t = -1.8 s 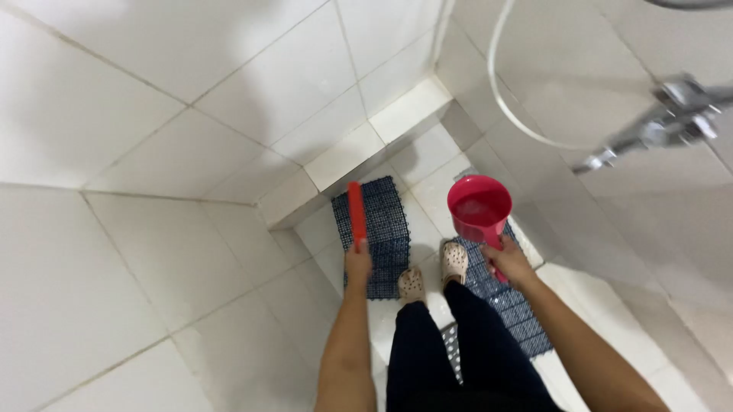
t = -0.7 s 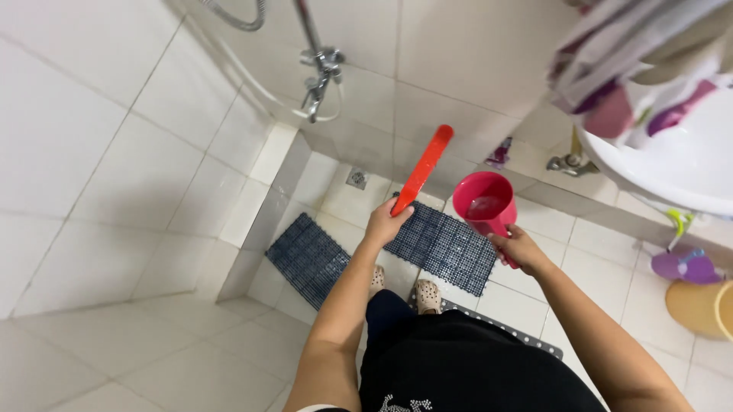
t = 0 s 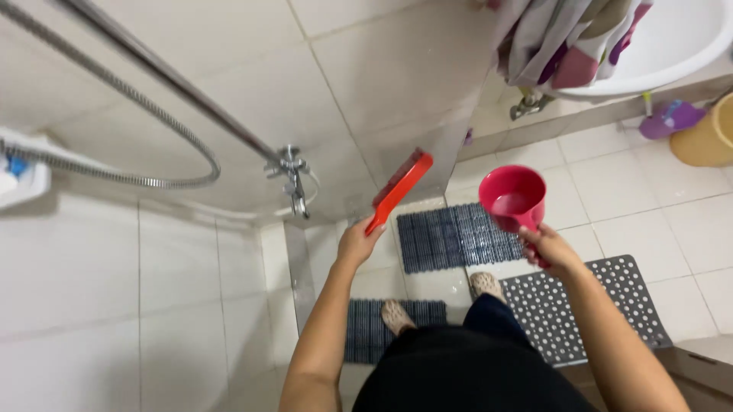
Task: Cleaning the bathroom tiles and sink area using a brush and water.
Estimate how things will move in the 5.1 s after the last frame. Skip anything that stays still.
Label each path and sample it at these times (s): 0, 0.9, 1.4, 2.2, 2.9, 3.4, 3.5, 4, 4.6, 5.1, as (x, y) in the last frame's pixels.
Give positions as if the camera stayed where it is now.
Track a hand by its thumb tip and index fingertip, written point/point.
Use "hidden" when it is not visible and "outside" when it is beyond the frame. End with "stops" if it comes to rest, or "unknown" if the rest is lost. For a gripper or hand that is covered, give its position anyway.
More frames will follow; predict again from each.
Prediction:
red scrub brush: (396, 195) (422, 134) (433, 156) (434, 148) (357, 188) (387, 209) (402, 207) (478, 181) (559, 147) (519, 141)
pink water dipper: (513, 198) (495, 198) (457, 205) (482, 188) (388, 207) (488, 259) (512, 265) (654, 241) outside outside
left hand: (385, 224)/(378, 213) (388, 172)/(388, 158) (402, 183)/(404, 172) (401, 184)/(403, 167) (335, 218)/(334, 207) (364, 237)/(366, 222) (377, 236)/(377, 221) (455, 218)/(452, 204) (533, 182)/(531, 167) (522, 166)/(511, 164)
right hand: (524, 228)/(527, 229) (497, 235)/(494, 238) (447, 234)/(445, 238) (439, 211)/(457, 202) (381, 232)/(381, 233) (468, 285)/(469, 289) (493, 296)/(496, 295) (635, 301)/(638, 302) outside outside

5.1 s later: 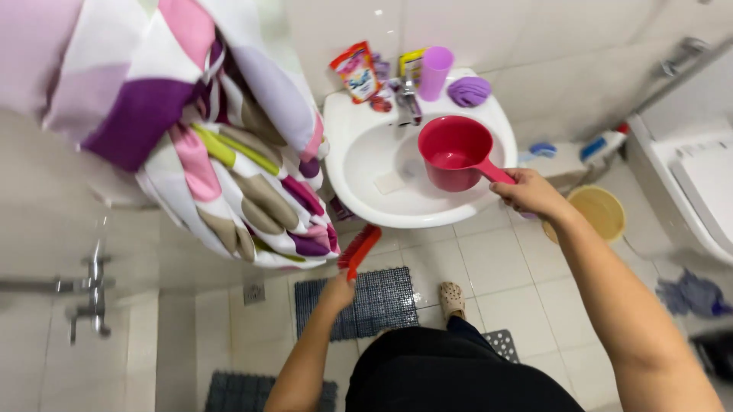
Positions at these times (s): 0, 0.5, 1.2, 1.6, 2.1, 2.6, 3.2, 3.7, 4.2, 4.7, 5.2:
red scrub brush: (359, 251) (342, 256) (348, 157) (347, 150) (360, 145) stops
pink water dipper: (456, 152) (440, 147) (445, 149) (445, 149) (445, 149) (420, 143) (437, 128) stops
white soap bar: (388, 183) (388, 183) (390, 184) (391, 185) (447, 138) (423, 157) hidden hidden hidden hidden hidden
left hand: (355, 278)/(349, 273) (363, 294)/(353, 294) (376, 206)/(363, 200) (373, 202)/(353, 185) (421, 180)/(407, 165) (397, 159)/(386, 153) (420, 134)/(422, 134) (441, 148)/(431, 140) (427, 151)/(423, 152) (411, 150)/(412, 148) (433, 143)/(431, 138)
right hand: (492, 184)/(490, 182) (494, 169)/(485, 158) (395, 191)/(377, 178) (401, 191)/(392, 176) (450, 149)/(439, 136) (431, 131)/(427, 126) (427, 104)/(428, 107) (414, 145)/(408, 151) (417, 162)/(413, 140) (418, 149)/(412, 147) (411, 182)/(412, 175)

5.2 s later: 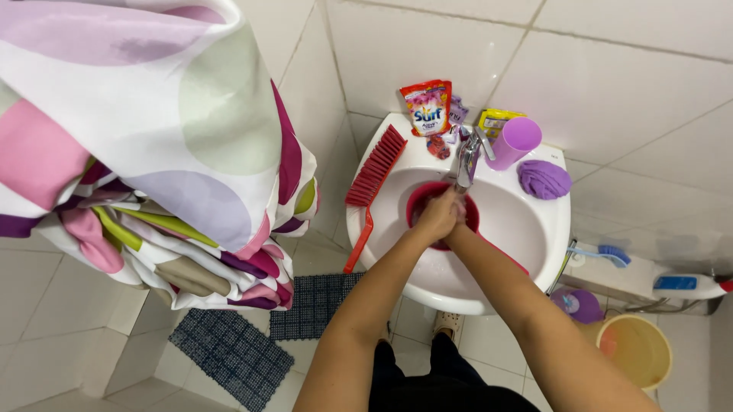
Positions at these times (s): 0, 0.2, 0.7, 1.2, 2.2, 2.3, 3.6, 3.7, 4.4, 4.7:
left hand: (460, 205)/(462, 198) (446, 206)/(448, 197) (472, 189)/(465, 194) (451, 210)/(453, 206) (432, 209)/(439, 197) (430, 208)/(436, 195) (426, 207)/(434, 194) (426, 208)/(434, 194) (445, 218)/(455, 207) (468, 202)/(464, 203)
right hand: (432, 223)/(437, 216) (428, 231)/(424, 212) (425, 216)/(428, 205) (428, 231)/(419, 216) (437, 226)/(438, 216) (437, 228)/(436, 219) (442, 227)/(447, 228) (442, 224)/(447, 224) (439, 235)/(434, 223) (433, 236)/(426, 219)

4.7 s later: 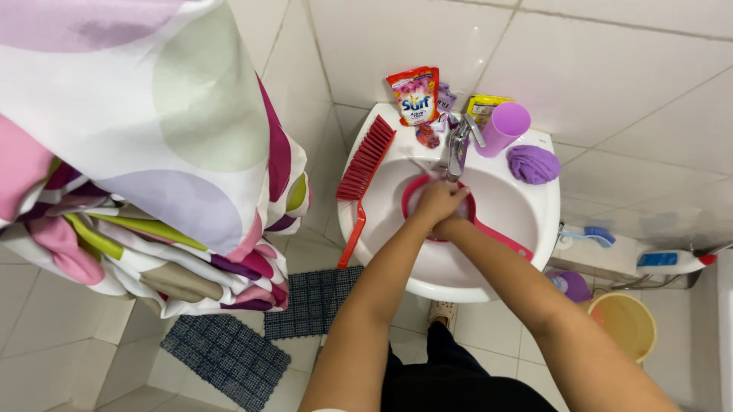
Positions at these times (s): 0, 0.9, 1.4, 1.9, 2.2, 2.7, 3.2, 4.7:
left hand: (461, 187)/(457, 189) (423, 201)/(421, 179) (414, 205)/(415, 172) (418, 201)/(421, 173) (449, 188)/(449, 185) (441, 202)/(439, 201) (425, 221)/(429, 218) (415, 173)/(409, 162)
right hand: (427, 225)/(420, 207) (428, 219)/(428, 217) (428, 220)/(432, 217) (429, 217)/(436, 214) (428, 220)/(427, 208) (424, 219)/(416, 201) (431, 216)/(436, 213) (434, 184)/(429, 183)

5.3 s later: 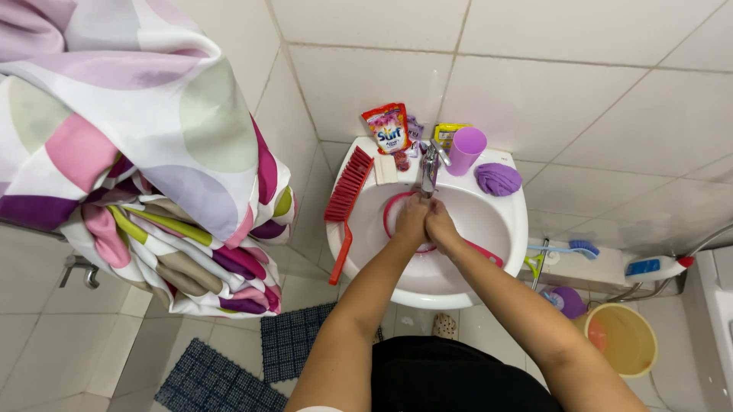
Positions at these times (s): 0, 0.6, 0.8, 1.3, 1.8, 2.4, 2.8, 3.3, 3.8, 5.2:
red scrub brush: (347, 199) (347, 199) (347, 199) (348, 189) (352, 200) (367, 224) (412, 222) (415, 240) (390, 245) (439, 257)
pink water dipper: (415, 222) (415, 222) (415, 222) (415, 222) (415, 222) (448, 234) (519, 232) (513, 255) (507, 293) (552, 252)
left hand: (429, 212)/(428, 201) (416, 201)/(417, 197) (396, 211)/(394, 206) (351, 242)/(342, 213) (343, 244)/(330, 230) (359, 250)/(355, 251) (409, 254)/(405, 253) (399, 259)/(398, 258) (370, 241)/(368, 239) (410, 256)/(408, 254)
right hand: (424, 208)/(423, 197) (435, 170)/(438, 167) (431, 196)/(430, 191) (423, 211)/(413, 203) (446, 226)/(439, 218) (488, 259)/(490, 251) (553, 270)/(557, 266) (545, 293)/(548, 287) (553, 329)/(563, 325) (588, 298)/(593, 294)

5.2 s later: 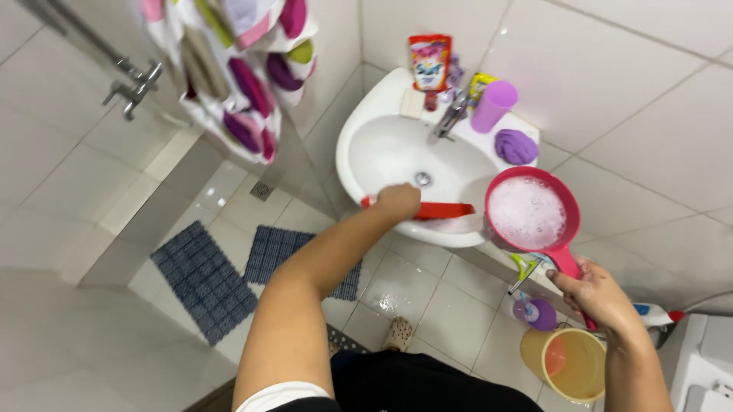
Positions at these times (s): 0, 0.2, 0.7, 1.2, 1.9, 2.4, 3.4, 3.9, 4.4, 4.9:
red scrub brush: (433, 211) (389, 166) (303, 230) (224, 292) (256, 216) (250, 200) (288, 144) (262, 134) (275, 130) (320, 212)
pink water dipper: (530, 213) (517, 220) (421, 229) (291, 256) (282, 227) (274, 208) (350, 244) (326, 223) (336, 229) (364, 237)
left hand: (405, 197)/(405, 197) (378, 178)/(378, 180) (288, 257)/(290, 260) (227, 308)/(233, 308) (237, 232)/(242, 233) (231, 218)/(231, 213) (303, 161)/(311, 163) (276, 149)/(287, 155) (289, 148)/(302, 151) (329, 219)/(331, 231)
right hand: (549, 274)/(556, 274) (544, 278)/(554, 282) (465, 280)/(472, 277) (338, 297)/(344, 291) (313, 260)/(318, 256) (290, 249)/(295, 244) (361, 281)/(364, 279) (339, 260)/(343, 258) (349, 265)/(352, 264) (374, 278)/(378, 279)

